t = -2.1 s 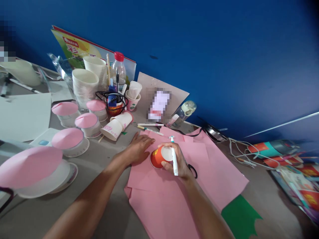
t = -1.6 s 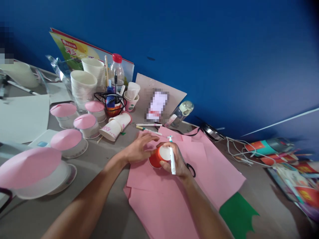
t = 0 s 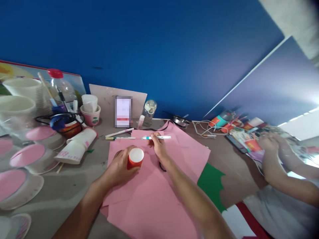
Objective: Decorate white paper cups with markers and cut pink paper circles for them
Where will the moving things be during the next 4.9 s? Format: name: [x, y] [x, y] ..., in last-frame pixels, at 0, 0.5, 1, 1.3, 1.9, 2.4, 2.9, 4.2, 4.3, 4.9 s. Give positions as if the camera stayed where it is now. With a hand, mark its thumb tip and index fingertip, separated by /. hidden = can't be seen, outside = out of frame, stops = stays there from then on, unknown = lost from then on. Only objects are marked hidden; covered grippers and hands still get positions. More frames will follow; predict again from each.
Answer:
white marker with teal band: [157, 137] [160, 153] [157, 160] [156, 161] [155, 162] [155, 162] [157, 169] [152, 185] [154, 185] [164, 159]
right hand: [152, 134]/[150, 138] [161, 147]/[153, 148] [153, 158]/[148, 156] [152, 158]/[148, 160] [151, 158]/[147, 159] [151, 159]/[147, 160] [154, 165]/[151, 167] [148, 185]/[143, 184] [150, 184]/[144, 183] [165, 156]/[158, 150]

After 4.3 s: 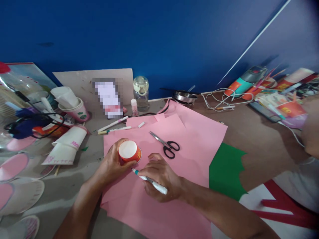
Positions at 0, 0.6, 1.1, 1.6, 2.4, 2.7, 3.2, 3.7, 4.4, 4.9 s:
red paper cup: [130, 153] [130, 152] [126, 155] [123, 156] [123, 162] [123, 162] [125, 162] [129, 156] stops
white marker with teal band: [150, 181] [161, 150] [142, 147] [132, 156] [135, 155] [135, 156] [135, 155] [150, 152] [144, 186] [139, 183]
left hand: [134, 159]/[126, 140] [134, 159]/[129, 141] [133, 159]/[129, 142] [131, 163]/[130, 141] [115, 159]/[123, 158] [116, 158]/[126, 157] [122, 160]/[129, 157] [121, 160]/[128, 158] [116, 158]/[129, 156] [116, 157]/[128, 156]
right hand: [145, 181]/[139, 181] [161, 147]/[154, 139] [134, 155]/[127, 141] [128, 160]/[116, 157] [129, 159]/[118, 155] [129, 158]/[118, 155] [130, 159]/[120, 154] [154, 158]/[141, 138] [137, 189]/[134, 184] [134, 187]/[129, 184]

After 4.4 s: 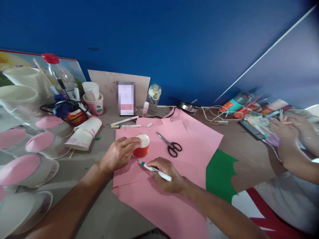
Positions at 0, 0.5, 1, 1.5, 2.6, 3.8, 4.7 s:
white marker with teal band: [156, 171] [149, 171] [148, 170] [148, 170] [177, 140] [164, 119] [138, 168]
left hand: [131, 147]/[142, 146] [131, 146]/[142, 146] [131, 146]/[142, 145] [131, 147]/[142, 145] [128, 148]/[142, 146] [129, 146]/[142, 146] [130, 141]/[138, 129]
right hand: [150, 172]/[146, 169] [144, 173]/[141, 170] [143, 172]/[140, 168] [144, 171]/[140, 169] [173, 142]/[172, 137] [162, 118]/[160, 119] [133, 171]/[131, 166]

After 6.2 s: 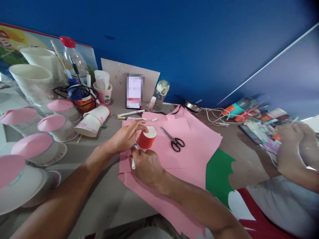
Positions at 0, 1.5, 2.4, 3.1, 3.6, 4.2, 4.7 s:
white marker with teal band: [134, 159] [152, 169] [149, 115] [142, 117] [142, 117] [155, 119] [173, 117]
right hand: [134, 158]/[133, 151] [148, 169]/[145, 164] [145, 114]/[147, 121] [138, 121]/[141, 127] [138, 123]/[141, 127] [151, 120]/[154, 128] [171, 117]/[167, 118]

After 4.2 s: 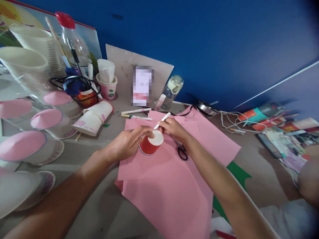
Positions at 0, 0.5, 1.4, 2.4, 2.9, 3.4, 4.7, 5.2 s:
red paper cup: [151, 142] [151, 143] [151, 127] [122, 115] [122, 115] [125, 118] [117, 117] [117, 117]
white marker with teal band: [162, 121] [185, 122] [172, 116] [175, 120] [168, 114] [166, 115] [157, 131] [170, 122]
small white marker cap: [162, 121] [162, 121] hidden hidden hidden hidden [140, 135] [137, 129]
left hand: [141, 136]/[152, 132] [142, 136]/[151, 132] [140, 135]/[140, 119] [130, 123]/[120, 113] [129, 121]/[120, 114] [132, 125]/[123, 116] [145, 137]/[149, 131] [138, 129]/[138, 127]
right hand: [157, 122]/[160, 130] [182, 122]/[177, 122] [157, 124]/[170, 106] [172, 121]/[172, 113] [161, 121]/[158, 109] [161, 125]/[158, 116] [148, 138]/[143, 134] [187, 122]/[164, 117]

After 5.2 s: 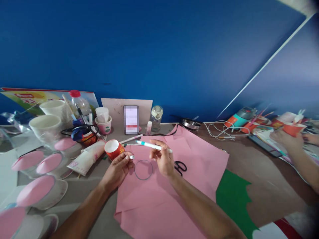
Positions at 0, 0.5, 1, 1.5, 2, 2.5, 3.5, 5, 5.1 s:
white marker with teal band: [155, 146] [151, 155] [147, 157] [148, 160] [148, 148] [142, 142] [130, 149] hidden hidden
small white marker cap: [132, 157] [131, 157] [131, 159] [131, 160] [133, 149] [140, 132] [125, 139] hidden hidden
pink paper sheet: [145, 172] [145, 172] [145, 172] [145, 172] [145, 172] [145, 172] [145, 172] [140, 164] [140, 160]
black-handled scissors: [177, 165] [177, 165] [177, 165] [177, 165] [177, 165] [177, 165] [177, 165] [158, 158] [158, 156]
left hand: [130, 157]/[131, 155] [130, 156]/[130, 156] [131, 156]/[132, 158] [132, 156]/[133, 159] [128, 153]/[129, 149] [134, 162]/[135, 160] [130, 162]/[133, 161] [126, 157]/[132, 150] [120, 152]/[127, 146]
right hand: [164, 144]/[149, 143] [154, 147]/[146, 155] [147, 152]/[140, 158] [148, 154]/[140, 160] [153, 143]/[147, 149] [142, 154]/[141, 140] [148, 190]/[149, 158] [159, 167]/[154, 169] [159, 163]/[155, 165]

